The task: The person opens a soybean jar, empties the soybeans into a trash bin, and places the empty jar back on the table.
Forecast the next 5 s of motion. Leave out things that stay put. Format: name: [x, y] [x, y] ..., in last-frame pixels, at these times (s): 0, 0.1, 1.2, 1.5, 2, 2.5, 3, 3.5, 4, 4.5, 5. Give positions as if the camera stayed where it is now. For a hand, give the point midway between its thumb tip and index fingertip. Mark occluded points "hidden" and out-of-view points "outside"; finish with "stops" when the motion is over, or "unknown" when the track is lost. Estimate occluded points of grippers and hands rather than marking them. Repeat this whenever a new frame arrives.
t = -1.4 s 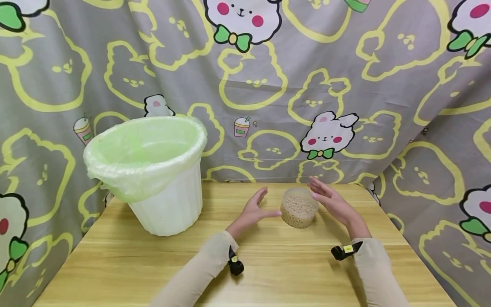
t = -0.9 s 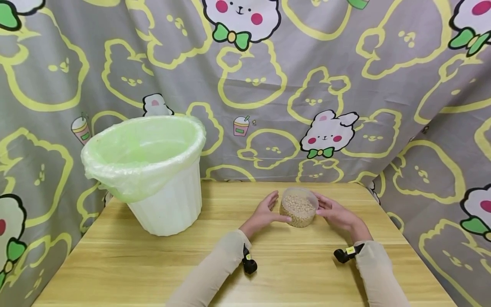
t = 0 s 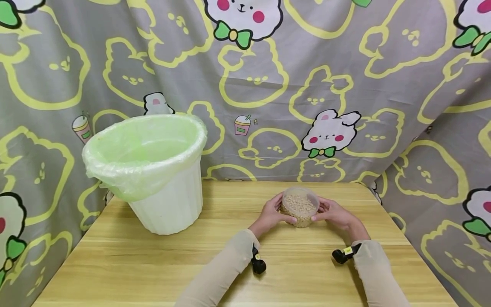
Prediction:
clear plastic jar: [299, 210] [298, 209] [257, 178] [253, 174] [251, 174] [250, 177] [252, 174] [252, 178] [253, 174] [257, 171] [273, 165]
round translucent lid: [300, 201] [298, 201] [259, 168] [253, 165] [252, 167] [251, 171] [252, 167] [252, 171] [251, 165] [235, 153] [230, 159]
soybeans: [299, 210] [298, 208] [256, 176] [252, 172] [250, 173] [249, 174] [251, 171] [251, 176] [253, 172] [256, 168] [272, 162]
left hand: [293, 205] [292, 203] [257, 171] [250, 169] [249, 171] [248, 171] [248, 168] [249, 168] [247, 163] [228, 154] [225, 160]
right hand: [311, 208] [310, 206] [268, 174] [260, 172] [256, 174] [255, 177] [255, 174] [254, 177] [257, 174] [262, 171] [278, 166]

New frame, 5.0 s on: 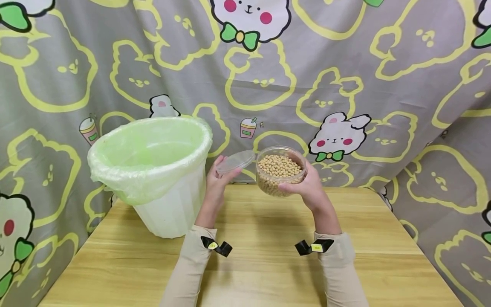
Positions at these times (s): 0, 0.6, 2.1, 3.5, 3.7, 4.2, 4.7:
clear plastic jar: [280, 172] [283, 171] [282, 173] [279, 173] [280, 174] [280, 173] [272, 156]
round translucent lid: [236, 163] [251, 190] [255, 210] stops
soybeans: [278, 170] [282, 169] [281, 170] [278, 172] [278, 172] [278, 171] [270, 156]
left hand: [230, 164] [250, 188] [251, 210] [236, 165] [227, 156] [199, 154] [195, 152]
right hand: [284, 170] [287, 169] [287, 169] [284, 171] [285, 171] [285, 170] [276, 154]

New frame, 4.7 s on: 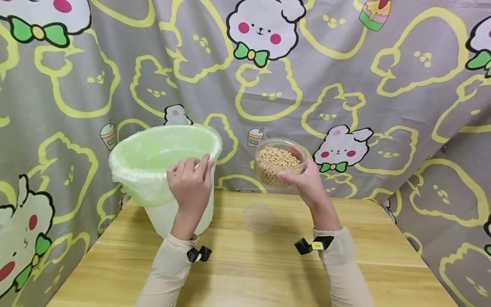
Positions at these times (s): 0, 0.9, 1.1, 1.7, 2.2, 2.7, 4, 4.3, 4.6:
clear plastic jar: [279, 163] [243, 130] [239, 130] [232, 127] [229, 126] [229, 123] [225, 122] stops
soybeans: [278, 162] [241, 130] [236, 132] [228, 131] [224, 131] [223, 130] [220, 132] stops
right hand: [283, 161] [243, 123] [237, 127] [229, 122] [227, 120] [226, 119] [221, 120] stops

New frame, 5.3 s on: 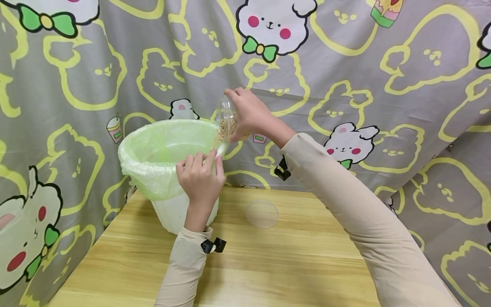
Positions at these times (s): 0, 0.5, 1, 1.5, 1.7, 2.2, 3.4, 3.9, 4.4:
clear plastic jar: [228, 118] [226, 118] [224, 118] [223, 119] [222, 120] [220, 120] [214, 122] [212, 123] [208, 125]
soybeans: [226, 129] [225, 131] [223, 133] [222, 135] [220, 137] [218, 140] hidden hidden hidden
right hand: [226, 116] [225, 116] [223, 116] [221, 117] [221, 118] [220, 119] [214, 121] [213, 121] [208, 115]

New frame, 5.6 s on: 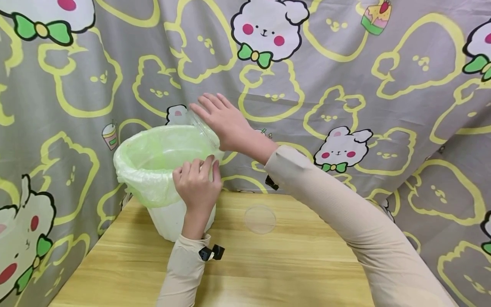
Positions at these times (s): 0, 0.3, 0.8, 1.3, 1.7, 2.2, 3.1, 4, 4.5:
clear plastic jar: [206, 130] [206, 129] [222, 126] [263, 136] [287, 154] [300, 179] [297, 202] [297, 208] [297, 210]
right hand: [206, 123] [207, 124] [224, 123] [265, 135] [290, 151] [304, 176] [301, 197] [302, 201] [302, 209]

